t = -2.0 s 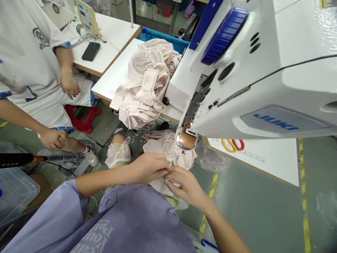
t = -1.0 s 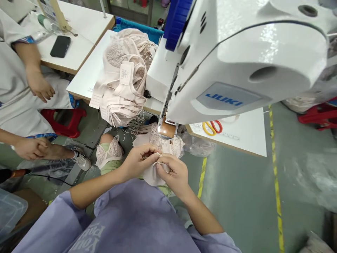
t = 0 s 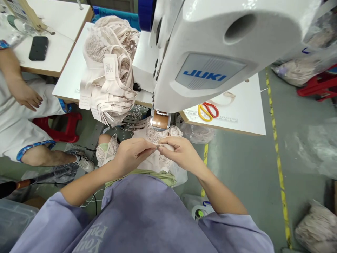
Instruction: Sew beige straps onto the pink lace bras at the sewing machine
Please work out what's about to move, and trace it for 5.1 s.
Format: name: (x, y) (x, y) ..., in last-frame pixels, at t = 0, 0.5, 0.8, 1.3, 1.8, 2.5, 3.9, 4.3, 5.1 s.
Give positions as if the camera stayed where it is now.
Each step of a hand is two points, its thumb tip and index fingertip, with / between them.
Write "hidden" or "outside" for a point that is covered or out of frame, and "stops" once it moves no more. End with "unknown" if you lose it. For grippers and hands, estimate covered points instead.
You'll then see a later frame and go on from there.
pale pink lace bra with straps: (157, 160) (157, 161) (158, 158) (161, 143) (159, 143) (170, 137) (165, 134) (163, 144) (136, 157)
left hand: (154, 149)/(155, 148) (155, 148)/(156, 149) (157, 143)/(153, 149) (146, 129)/(156, 126) (145, 129)/(157, 126) (151, 129)/(157, 124) (149, 125)/(152, 122) (154, 135)/(153, 138) (133, 142)/(134, 147)
right hand: (159, 147)/(156, 150) (158, 151)/(155, 152) (161, 143)/(159, 143) (166, 120)/(171, 129) (165, 126)/(160, 121) (170, 120)/(173, 127) (168, 118)/(168, 119) (167, 138)/(169, 142) (135, 147)/(135, 145)

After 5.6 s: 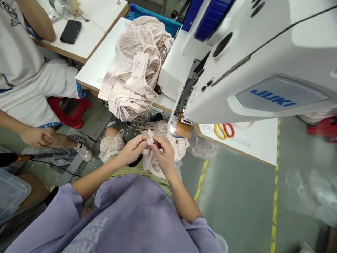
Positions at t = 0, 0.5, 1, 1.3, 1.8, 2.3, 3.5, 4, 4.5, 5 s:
pale pink lace bra with straps: (153, 159) (159, 155) (168, 159) (166, 164) (162, 160) (160, 159) (160, 153) (156, 161) (184, 160) (189, 142)
red and yellow scissors: (223, 130) (223, 130) (220, 125) (219, 131) (172, 161) (176, 163) (206, 143) (233, 128) stops
left hand: (147, 141)/(149, 144) (156, 138)/(149, 145) (157, 140)/(153, 149) (160, 142)/(159, 150) (159, 139)/(159, 148) (157, 137)/(152, 145) (149, 134)/(152, 131) (156, 142)/(153, 144) (185, 140)/(177, 151) (181, 130)/(181, 127)
right hand: (152, 144)/(151, 138) (160, 144)/(157, 144) (221, 125)/(224, 118) (217, 134)/(221, 129) (168, 169)/(172, 158) (175, 168)/(176, 158) (203, 146)/(207, 141) (168, 158)/(166, 147) (193, 137)/(196, 142) (190, 118)/(188, 119)

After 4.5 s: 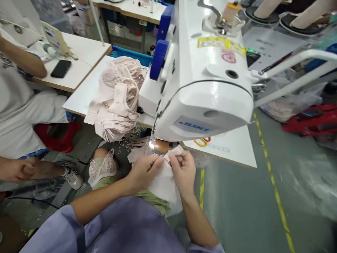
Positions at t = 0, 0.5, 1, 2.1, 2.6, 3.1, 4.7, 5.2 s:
pale pink lace bra with straps: (165, 179) (170, 159) (171, 158) (164, 159) (168, 161) (162, 163) (146, 198) (129, 202)
left hand: (163, 159)/(158, 170) (159, 149)/(161, 145) (160, 148)/(160, 145) (154, 148)/(157, 146) (156, 148)/(159, 146) (153, 147)/(157, 147) (123, 210)/(114, 214) (113, 196)/(105, 200)
right hand: (171, 155)/(175, 158) (169, 136)/(168, 136) unknown

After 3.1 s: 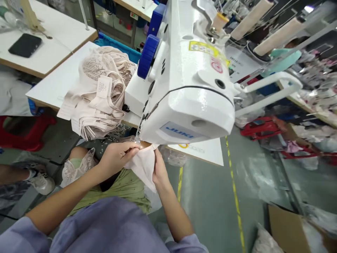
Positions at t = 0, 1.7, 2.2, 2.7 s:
pale pink lace bra with straps: (144, 164) (126, 200) (106, 210) (129, 196)
left hand: (137, 148)/(140, 147) (97, 222)/(87, 225) (87, 206)/(77, 210) (108, 172)/(108, 158)
right hand: (155, 147)/(145, 145) (147, 179)/(151, 178) unknown

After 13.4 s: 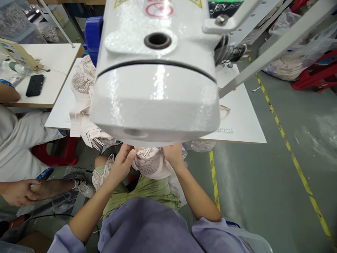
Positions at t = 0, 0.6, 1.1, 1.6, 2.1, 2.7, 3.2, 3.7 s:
pale pink lace bra with straps: (151, 162) (147, 161) (147, 162) (159, 183) (127, 204) (120, 194) (135, 188) (134, 175)
left hand: (134, 150)/(137, 144) (128, 146)/(132, 150) unknown

